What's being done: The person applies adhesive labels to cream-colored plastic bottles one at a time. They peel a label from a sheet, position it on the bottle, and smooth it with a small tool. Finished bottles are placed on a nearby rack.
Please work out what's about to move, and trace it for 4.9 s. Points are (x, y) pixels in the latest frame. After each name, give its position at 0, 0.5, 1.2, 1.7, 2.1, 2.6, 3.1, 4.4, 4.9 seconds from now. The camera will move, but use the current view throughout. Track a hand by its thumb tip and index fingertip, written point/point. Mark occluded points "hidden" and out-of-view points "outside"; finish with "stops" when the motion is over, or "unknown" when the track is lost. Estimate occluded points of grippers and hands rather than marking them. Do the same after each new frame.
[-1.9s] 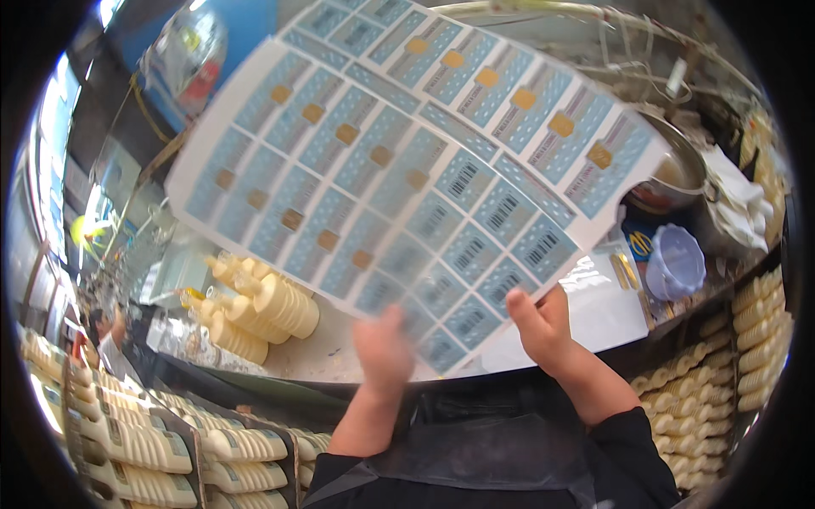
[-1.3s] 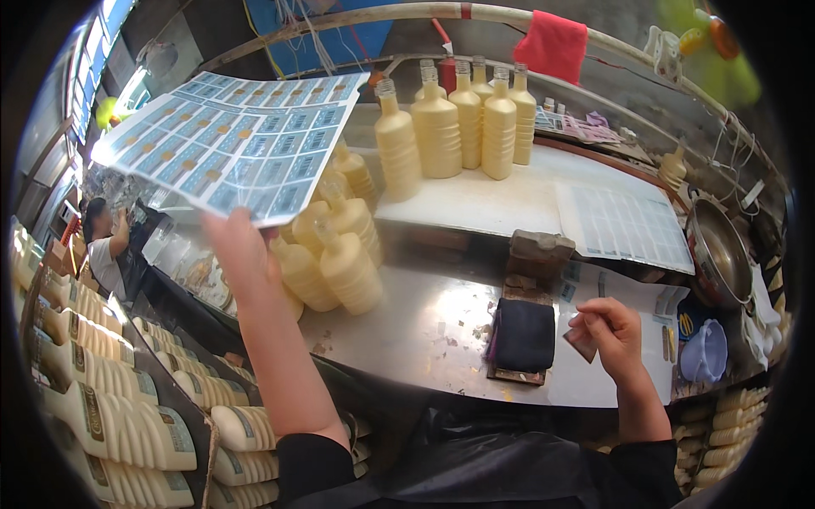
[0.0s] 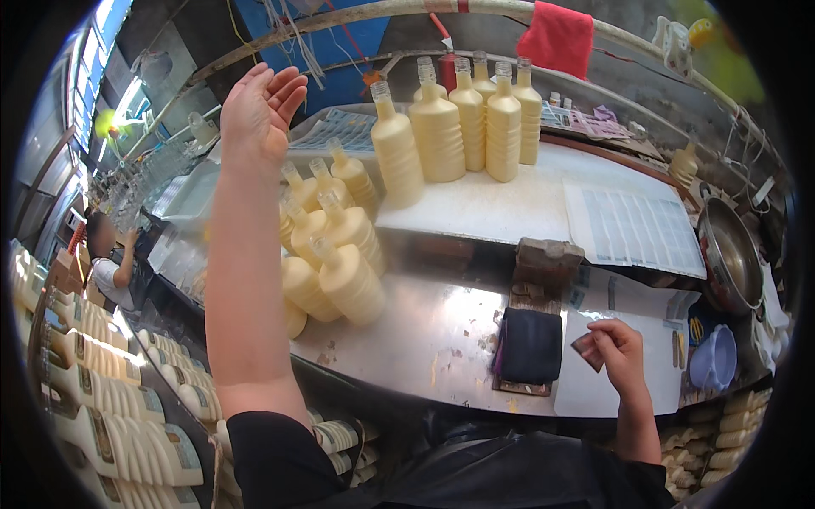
brown squeegee card: (588, 349) (583, 341) (596, 349) (569, 383) (606, 358) (686, 308) (733, 265) (633, 292) (674, 285)
cream ribbed bottle: (349, 282) (349, 282) (361, 282) (536, 320) (544, 316) (528, 316) stops
white backing paper: (633, 229) (633, 229) (633, 229) (633, 229) (633, 229) (633, 229) (633, 229) (636, 230) (662, 225)
left hand: (265, 71)/(266, 66) (458, 273)/(466, 262) (350, 238)/(333, 232) (549, 237)/(547, 237) (560, 325)/(527, 274) (527, 335)/(510, 289) (526, 332)/(510, 290) (532, 328)/(514, 291) (525, 332)/(510, 293)
right hand: (596, 331)/(588, 327) (583, 367)/(584, 347) (605, 342)/(599, 327) (551, 345)/(556, 311) (596, 308)/(589, 308) (727, 254)/(728, 274) (736, 231)/(735, 233) (625, 255)/(625, 251) (680, 245)/(685, 256)

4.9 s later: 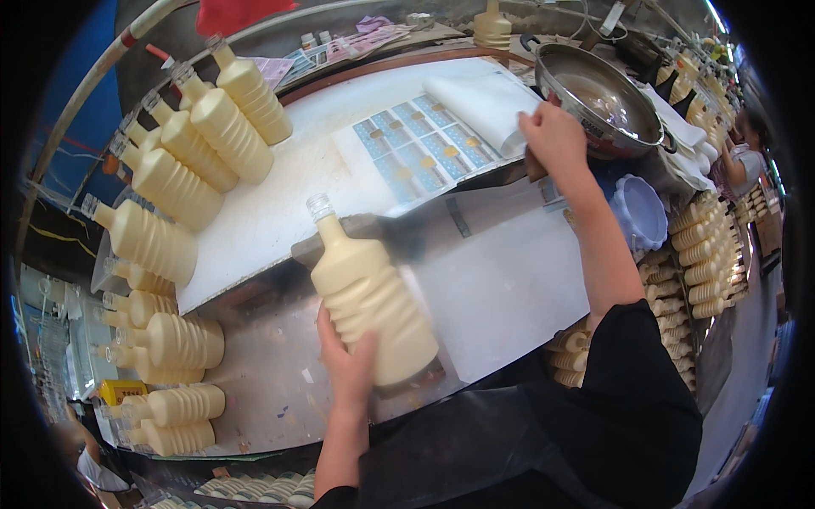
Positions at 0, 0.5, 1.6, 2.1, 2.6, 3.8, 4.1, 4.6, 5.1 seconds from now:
brown squeegee card: (536, 163) (567, 108) (610, 122) (635, 108) (591, 230) (535, 272) (535, 283) (542, 317) (558, 319)
white backing paper: (486, 104) (529, 69) hidden hidden hidden hidden hidden hidden hidden
narrow blue label with gold seal: (552, 184) (552, 184) (552, 184) (552, 184) (552, 184) (533, 191) (537, 199) (530, 225) (529, 235)
narrow blue label with gold seal: (566, 179) (566, 179) (566, 179) (566, 179) hidden (544, 190) (544, 195) (542, 226) (543, 242)
left hand: (369, 332)/(333, 295) (366, 327)/(333, 290) (350, 330)/(326, 290) (350, 332)/(319, 298) (346, 323)/(316, 293) (346, 325)/(320, 291) (342, 324)/(316, 292) (341, 322)/(314, 291) (361, 321)/(327, 290)
right hand: (521, 118)/(535, 125) (571, 66)/(559, 56) (598, 91)/(597, 104) (611, 66)/(617, 87) (574, 191)/(571, 185) (543, 232)/(545, 212) (541, 244)/(536, 217) (543, 271)/(538, 245) (559, 276)/(554, 257)

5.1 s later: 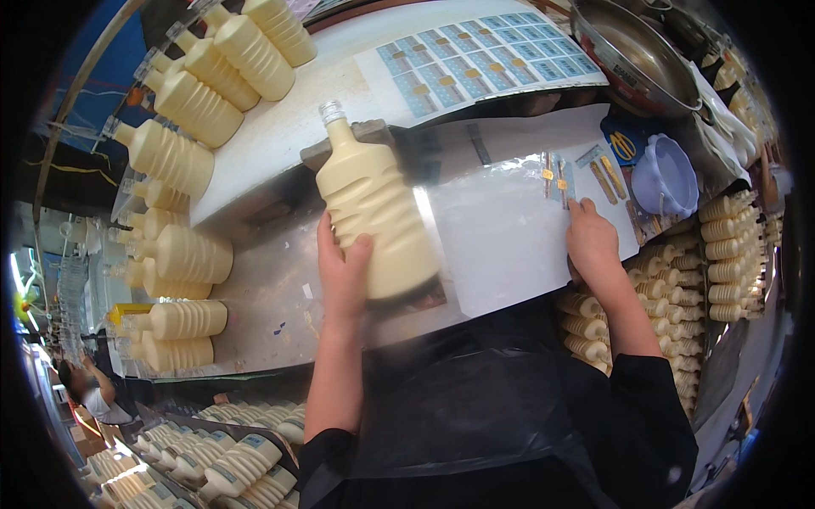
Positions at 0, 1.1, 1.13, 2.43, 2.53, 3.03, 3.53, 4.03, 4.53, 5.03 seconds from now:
brown squeegee card: (573, 270) (602, 268) (602, 271) hidden hidden hidden hidden hidden hidden (568, 311)
gold strip label: (602, 182) (599, 184) (599, 188) (601, 225) (595, 231) (587, 236) (593, 239) (611, 254) (611, 256) (537, 224)
left hand: (364, 234)/(335, 205) (347, 247)/(321, 219) (348, 246)/(321, 218) (349, 248)/(323, 223) (350, 248)/(324, 223) (347, 258)/(308, 233) (478, 273)/(488, 266) (500, 267)/(510, 261) (498, 260)/(504, 251) (516, 244)/(514, 230)
right hand: (578, 223)/(574, 204) (615, 226)/(609, 206) (615, 229)/(609, 209) (597, 270)/(601, 249) (591, 279)/(595, 256) (596, 282)/(592, 255) (591, 272)/(590, 258) (594, 268)/(593, 264) (596, 276)/(595, 260) (554, 251)/(529, 224)

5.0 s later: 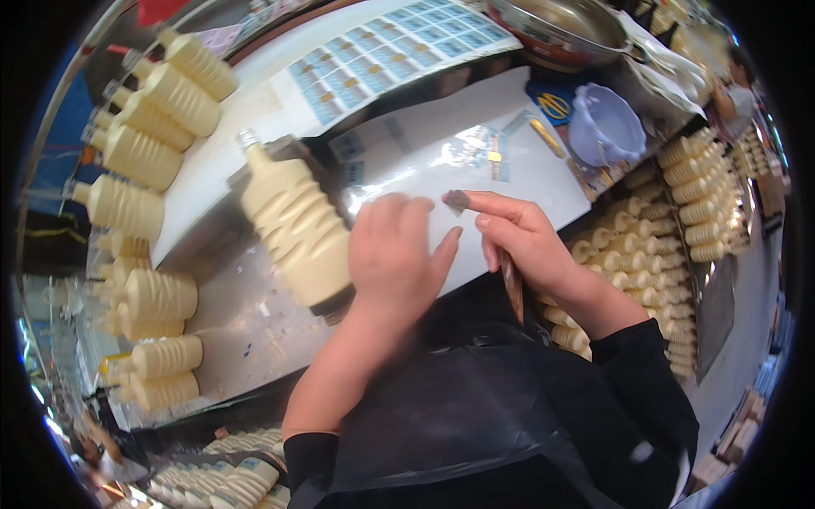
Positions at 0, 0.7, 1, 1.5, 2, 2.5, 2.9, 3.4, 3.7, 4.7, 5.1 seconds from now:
brown squeegee card: (512, 282) (370, 219) (359, 215) (357, 212) (356, 221) (354, 222) (355, 222) (355, 218) (347, 222) (354, 215) (357, 212)
gold strip label: (456, 200) (284, 196) (286, 191) (282, 197) (286, 195) (288, 196) (288, 194) (287, 195) (287, 195) (295, 194) (294, 194)
left hand: (438, 224)/(427, 211) (262, 208)/(264, 213) (263, 205)/(263, 217) (245, 200)/(250, 191) (257, 194)/(266, 189) (271, 191)/(267, 188) (267, 189)/(268, 186) (268, 191)/(268, 186) (267, 188)/(271, 184) (253, 202)/(279, 186) (253, 198)/(275, 186)
right hand: (482, 224)/(452, 203) (305, 179)/(314, 188) (304, 173)/(317, 178) (305, 169)/(313, 172) (300, 174)/(300, 169) (300, 176)/(301, 169) (303, 173)/(300, 171) (297, 173)/(301, 172) (294, 169)/(306, 174) (305, 201)/(286, 192) (304, 165)/(304, 170)

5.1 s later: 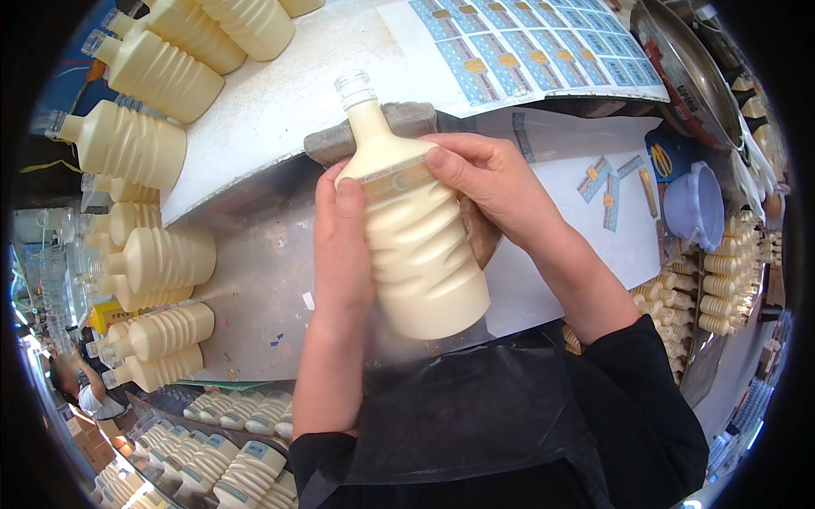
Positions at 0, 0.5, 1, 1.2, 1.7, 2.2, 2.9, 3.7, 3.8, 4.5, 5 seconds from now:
brown squeegee card: (480, 234) (488, 229) (480, 233) (483, 230) (483, 231) (482, 228) (373, 210) (381, 132) (349, 147) (416, 117) (431, 116)
gold strip label: (395, 182) (389, 184) (390, 184) (394, 184) (399, 186) (402, 184) (419, 172) (381, 187) (381, 186) (388, 183) (389, 182)
left hand: (335, 174)/(361, 158) (310, 184)/(352, 160) (329, 180)/(364, 158) (316, 182)/(364, 158) (347, 177)/(373, 157) (329, 182)/(373, 158) (311, 193)/(372, 155) (291, 195)/(356, 159) (323, 183)/(365, 161) (412, 243)/(342, 176) (418, 254)/(359, 191)
right hand: (428, 151)/(410, 148) (423, 163)/(409, 150) (421, 171)/(416, 148) (421, 166)/(415, 146) (425, 168)/(416, 147) (426, 162)/(417, 146) (408, 256)/(382, 243) (380, 157)/(373, 113) (380, 158)/(369, 109) (425, 130)/(421, 76) (441, 117)/(437, 70)

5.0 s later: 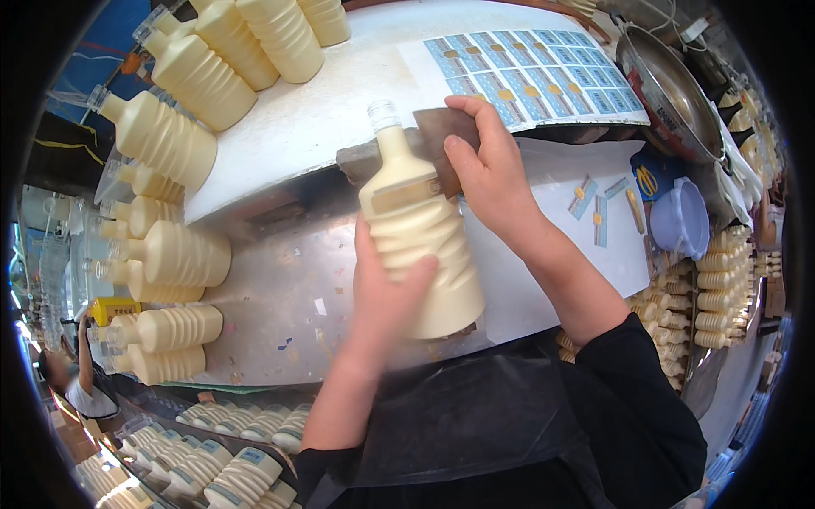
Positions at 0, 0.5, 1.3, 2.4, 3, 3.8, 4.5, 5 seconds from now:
brown squeegee card: (444, 140) (376, 140) (366, 137) hidden hidden (501, 329) (498, 322) (504, 324)
gold strip label: (406, 195) hidden hidden (405, 189) (406, 181) (402, 175) stops
wide blue rectangular label: (541, 102) (541, 102) (541, 102) (535, 103) (436, 326) (440, 310) stops
left hand: (430, 256)/(378, 203) (451, 257)/(374, 194) (454, 253)/(369, 203) (431, 287)/(364, 242) (428, 319)/(372, 258) (401, 294)/(373, 256) (402, 294)/(373, 254) (389, 291)/(371, 250)
right hand: (452, 141)/(450, 103) (393, 158)/(389, 116) (378, 161)/(374, 120) (543, 126)/(531, 108) (477, 324)/(468, 317) (459, 283)/(452, 261) (457, 275)/(451, 256) (467, 275)/(451, 252)

